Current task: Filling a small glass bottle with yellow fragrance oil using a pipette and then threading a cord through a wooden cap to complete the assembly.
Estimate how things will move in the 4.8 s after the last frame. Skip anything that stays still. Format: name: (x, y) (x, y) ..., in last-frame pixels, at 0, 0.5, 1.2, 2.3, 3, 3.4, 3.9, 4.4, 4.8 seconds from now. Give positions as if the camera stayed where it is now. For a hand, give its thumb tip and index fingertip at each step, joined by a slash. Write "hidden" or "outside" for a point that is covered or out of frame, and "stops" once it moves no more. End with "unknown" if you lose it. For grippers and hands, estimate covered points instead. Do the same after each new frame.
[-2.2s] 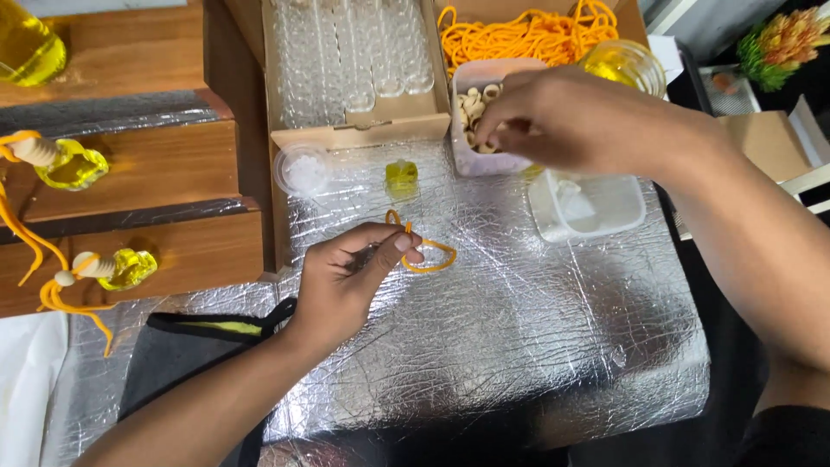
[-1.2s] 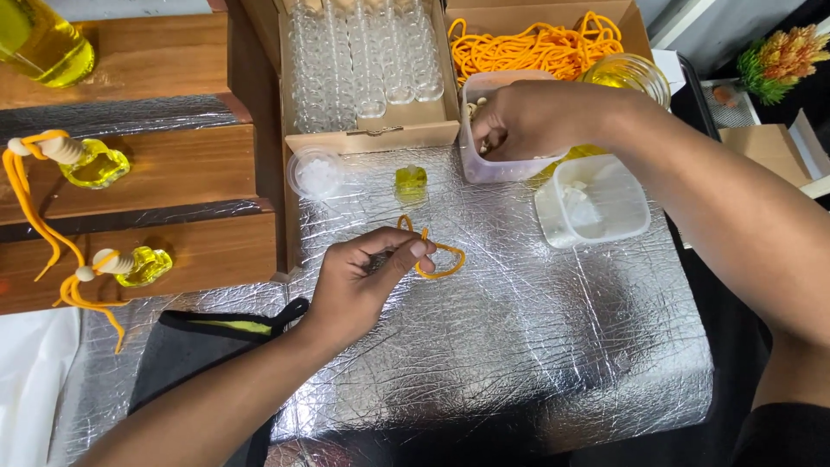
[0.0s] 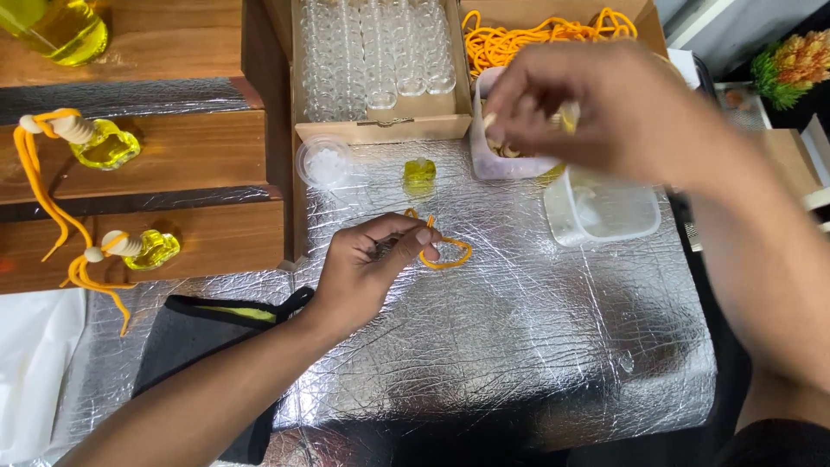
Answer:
orange cord: (441, 250) (436, 246) (437, 246) (442, 257) (430, 236) (418, 238) (488, 224) (428, 217) (453, 230)
small wooden bead: (489, 122) (445, 216) (440, 219) (439, 235) (443, 236) hidden hidden hidden hidden
left hand: (426, 235)/(440, 238) (423, 231)/(432, 230) (429, 233)/(436, 241) (426, 235)/(436, 237) (434, 243)/(448, 235) (447, 249)/(456, 239) (452, 260)/(464, 241) (425, 234)/(436, 236) (454, 257)/(460, 254)
right hand: (507, 147)/(495, 130) (448, 229)/(445, 210) (446, 222)/(441, 208) (444, 234)/(437, 223) (457, 232)/(447, 224) (453, 242)/(445, 236) (532, 195)/(530, 203) (476, 205)/(448, 210) (453, 240)/(450, 247)

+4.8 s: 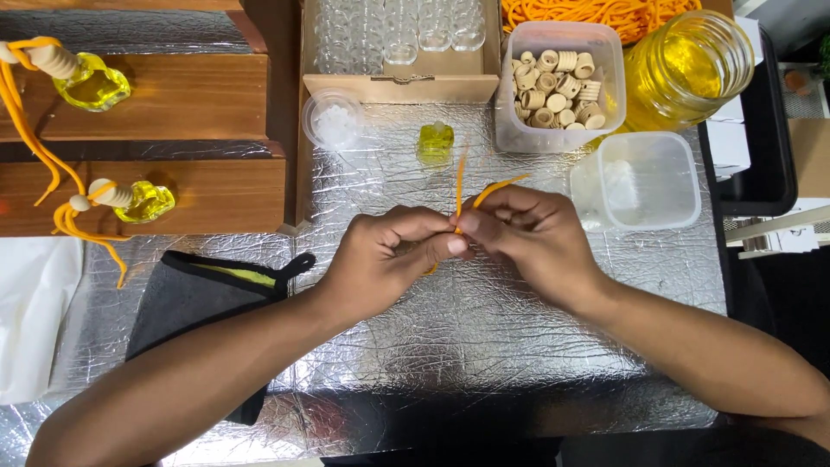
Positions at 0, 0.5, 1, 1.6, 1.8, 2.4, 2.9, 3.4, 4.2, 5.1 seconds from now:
orange cord: (467, 208) (508, 181) (503, 180) (509, 175) (509, 175) (505, 188) (505, 185) (528, 188) (501, 188) (496, 183)
ribbed wooden cap: hidden (440, 247) (443, 248) (453, 237) (451, 235) (457, 242) (462, 248) (448, 219) (461, 261) (472, 256)
small wooden bead: hidden hidden hidden (462, 224) (464, 221) (464, 231) (464, 241) (463, 214) (465, 244) (476, 249)
left hand: (465, 237)/(472, 234) (461, 226)/(468, 224) (455, 234)/(461, 225) (462, 255)/(457, 183) (455, 249)/(457, 189) (460, 239)/(470, 233) (471, 275)/(474, 239) (462, 240)/(464, 211) (463, 242)/(470, 240) (476, 282)/(481, 252)
right hand: (465, 218)/(462, 225) (547, 152)/(533, 156) (476, 209)/(464, 203) (487, 194)/(478, 191) (492, 189)/(483, 188) (475, 210)/(468, 209) (486, 207)/(480, 196) (503, 205)/(502, 196) (484, 209)/(474, 202) (486, 199)/(482, 204)

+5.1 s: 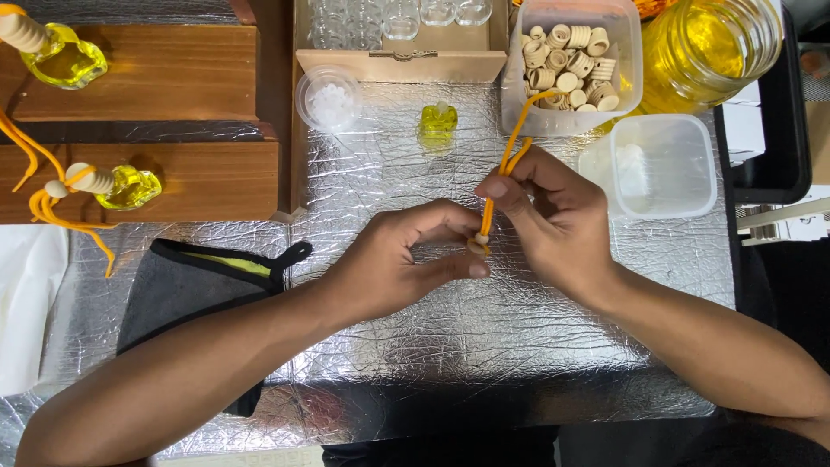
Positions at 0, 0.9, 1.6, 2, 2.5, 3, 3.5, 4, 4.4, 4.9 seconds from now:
small glass bottle of yellow oil: (438, 121) (438, 121) (438, 121) (438, 121) (438, 121) (438, 121) (438, 121) (442, 135) (450, 184) (464, 204)
orange cord: (503, 169) (519, 160) (505, 167) (511, 158) (492, 166) (516, 156) (480, 233) (527, 168) (522, 155) (508, 156)
ribbed wooden cap: (477, 246) (457, 222) (469, 253) (464, 242) (459, 230) (455, 218) (447, 303) (504, 158) (497, 156) (483, 165)
small wooden bead: (481, 239) (469, 215) hidden hidden (458, 202) (465, 221) (490, 187) (517, 151) (518, 142) (504, 150)
left hand: (481, 273)/(486, 242) (470, 243)/(473, 215) (481, 247)/(477, 241) (467, 233)/(471, 228) (446, 207)/(456, 190) (447, 211)/(420, 182) (438, 172)/(465, 156) (446, 170)/(450, 157) (458, 214)/(443, 167) (466, 234)/(472, 217)
right hand: (493, 186)/(487, 191) (512, 168)/(505, 187) (489, 186)/(483, 194) (501, 169)/(491, 185) (517, 205)/(536, 183) (448, 253)/(449, 201) (449, 324)/(438, 298) (520, 166)/(504, 146) (514, 160)/(496, 140) (501, 170)/(492, 145)

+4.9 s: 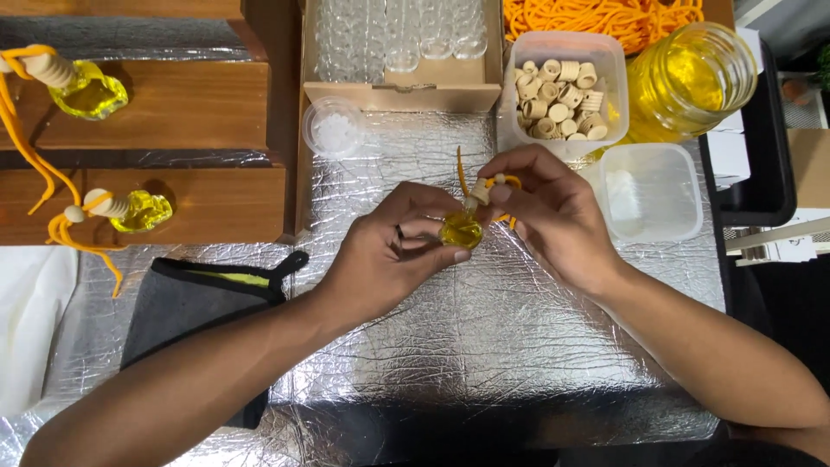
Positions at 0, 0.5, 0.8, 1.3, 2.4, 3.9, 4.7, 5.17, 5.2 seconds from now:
small glass bottle of yellow oil: (460, 230) (459, 231) (458, 233) (457, 237) (454, 233) (467, 256) (461, 243) (452, 227) (452, 227)
orange cord: (502, 184) (496, 196) (500, 198) (498, 210) (491, 201) (444, 182) (492, 205) (497, 187) (503, 187)
ribbed wooden cap: (479, 193) (474, 208) (474, 211) (475, 220) (467, 206) (477, 236) (473, 219) (459, 203) (462, 204)
small wooden bead: (498, 179) (489, 196) (491, 199) (491, 208) (472, 190) hidden (477, 205) (464, 185) (466, 187)
left hand: (463, 259)/(469, 242) (462, 259)/(448, 205) (462, 260)/(456, 207) (459, 266)/(459, 231) (465, 259)/(461, 236) (470, 282)/(480, 252) (467, 270)/(470, 237) (461, 255)/(461, 200) (461, 255)/(462, 201)
right hand: (496, 197)/(487, 174) (489, 210)/(475, 190) (494, 214)/(477, 192) (487, 223)/(477, 200) (470, 219)/(468, 179) (497, 216)/(474, 198) (471, 226)/(478, 210) (513, 212)/(500, 222) (527, 207)/(500, 219)

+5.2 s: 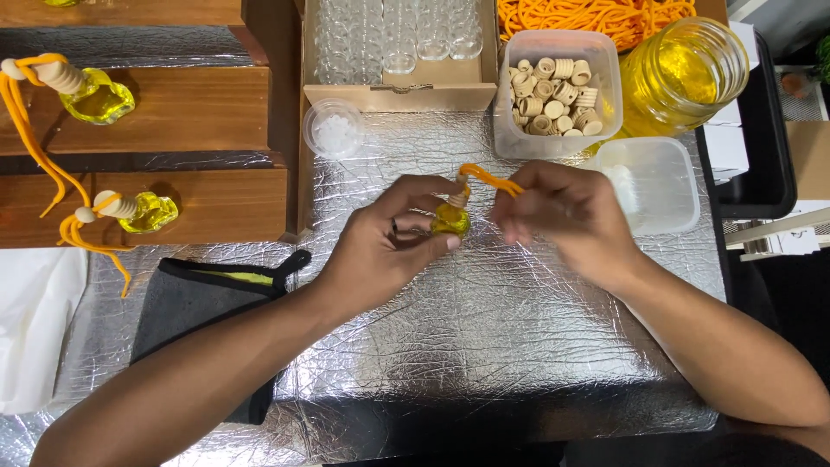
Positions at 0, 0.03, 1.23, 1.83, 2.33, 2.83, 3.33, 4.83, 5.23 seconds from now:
small glass bottle of yellow oil: (451, 221) (451, 221) (452, 239) (438, 234) (438, 234) (450, 233) (449, 225) (442, 211) (440, 194)
orange cord: (494, 180) (499, 180) (485, 206) (479, 210) (481, 214) (513, 129) (510, 170) (464, 173) (449, 155)
ribbed wooden cap: (458, 197) (461, 198) (463, 220) (452, 218) (452, 220) (462, 211) (469, 212) (430, 188) (432, 167)
small wooden bead: (462, 179) (464, 181) (469, 207) (459, 210) (458, 211) (470, 199) hidden (425, 169) (426, 150)
left hand: (460, 248)/(459, 194) (461, 249)/(460, 195) (465, 262)/(440, 199) (452, 246)/(432, 192) (453, 250)/(439, 203) (456, 260)/(455, 225) (451, 240)/(456, 207) (437, 218)/(435, 185) (433, 217)/(440, 171)
right hand: (510, 205)/(498, 215) (524, 199)/(498, 212) (464, 231)/(456, 214) (449, 231)/(452, 217) (454, 233)/(461, 222) (577, 179)/(547, 104) (475, 236)/(460, 196) (518, 171)/(490, 117) (479, 206)/(465, 190)

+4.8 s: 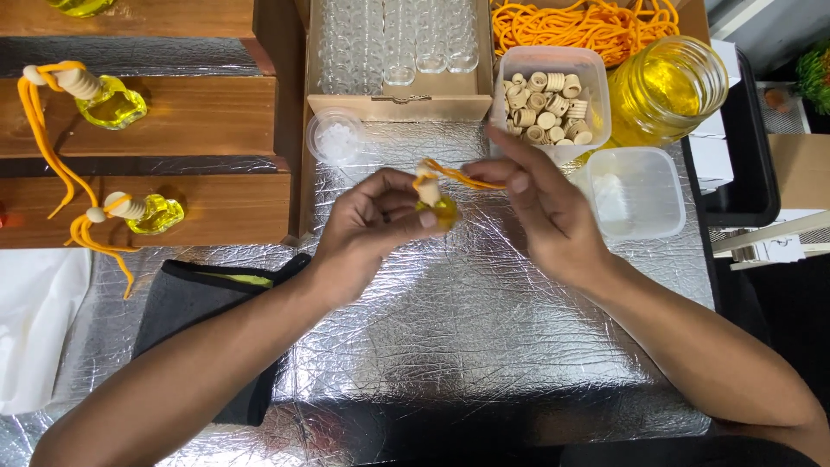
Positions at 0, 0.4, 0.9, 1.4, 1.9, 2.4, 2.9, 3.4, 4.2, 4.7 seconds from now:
small glass bottle of yellow oil: (440, 213) (437, 197) (443, 200) (450, 207) (443, 216) (424, 164) stops
orange cord: (460, 176) (446, 160) (450, 156) (455, 159) (482, 161) (446, 94) (434, 97) (452, 87) (408, 139) (414, 127)
ribbed wooden cap: (428, 191) (430, 172) (444, 173) (459, 189) (460, 216) (433, 150) (424, 150) stops
small wooden bead: (423, 173) (424, 155) (441, 154) (460, 173) (449, 156) (439, 138) (426, 139) (429, 141) (422, 146) hidden
left hand: (435, 219)/(433, 189) (430, 220)/(437, 176) (432, 218)/(436, 173) (447, 225)/(446, 192) (435, 228)/(445, 203) (417, 179)/(417, 148) (419, 178)/(420, 142) (410, 171)/(420, 152) (409, 171)/(415, 147) (410, 169)/(415, 145)
right hand: (512, 175)/(484, 124) (475, 208)/(461, 193) (465, 215)/(459, 179) (461, 217)/(454, 187) (465, 197)/(450, 194) (436, 103)/(427, 117) (424, 103)/(448, 134) (469, 36)/(492, 54) (427, 147)/(416, 140) (448, 148)/(427, 140)

